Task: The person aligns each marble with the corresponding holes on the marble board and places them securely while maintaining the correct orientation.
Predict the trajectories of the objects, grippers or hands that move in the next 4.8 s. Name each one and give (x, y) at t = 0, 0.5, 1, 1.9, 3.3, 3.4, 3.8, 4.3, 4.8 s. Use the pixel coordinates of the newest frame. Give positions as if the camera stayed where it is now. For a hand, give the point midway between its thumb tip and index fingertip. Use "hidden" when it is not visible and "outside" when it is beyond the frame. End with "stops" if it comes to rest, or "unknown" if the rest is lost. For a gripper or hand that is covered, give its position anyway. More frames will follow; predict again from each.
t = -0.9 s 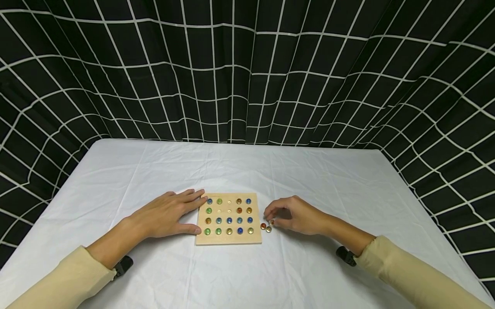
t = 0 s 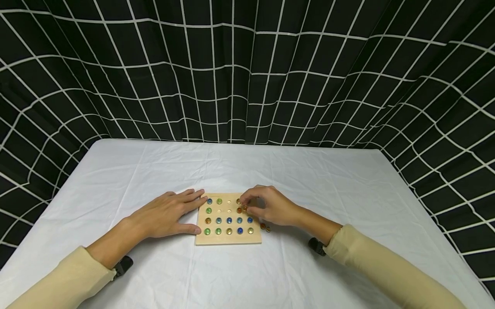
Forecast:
amber glass marble: (244, 209) (232, 208) stops
red glass marble: (263, 227) (263, 227) (263, 227) (263, 227) (263, 227) (263, 227) (262, 225) (261, 221) (257, 215)
right hand: (248, 209) (235, 208) (231, 208) (249, 207) (264, 224) (264, 224) (263, 225) (262, 221) (259, 216)

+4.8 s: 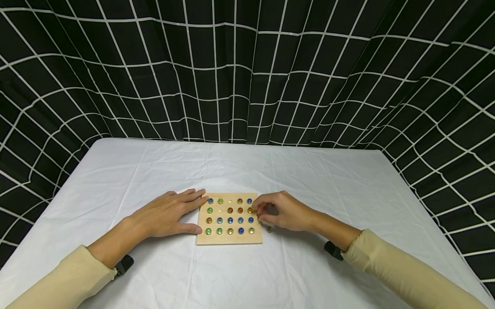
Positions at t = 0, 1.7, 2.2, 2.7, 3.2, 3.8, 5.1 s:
red glass marble: (258, 215) (220, 209) stops
clear glass marble: (269, 229) (269, 229) (269, 229) (269, 229) (269, 229) (269, 229) (249, 205)
right hand: (260, 216) (222, 210) (220, 208) (228, 204) (255, 213) (270, 226) (252, 205)

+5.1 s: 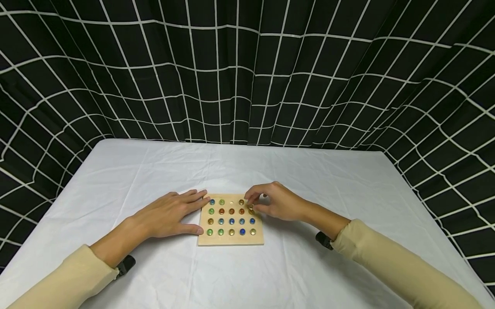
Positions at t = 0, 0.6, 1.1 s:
clear glass marble: (251, 206) (233, 202) (231, 201)
right hand: (254, 206) (236, 201) (232, 199)

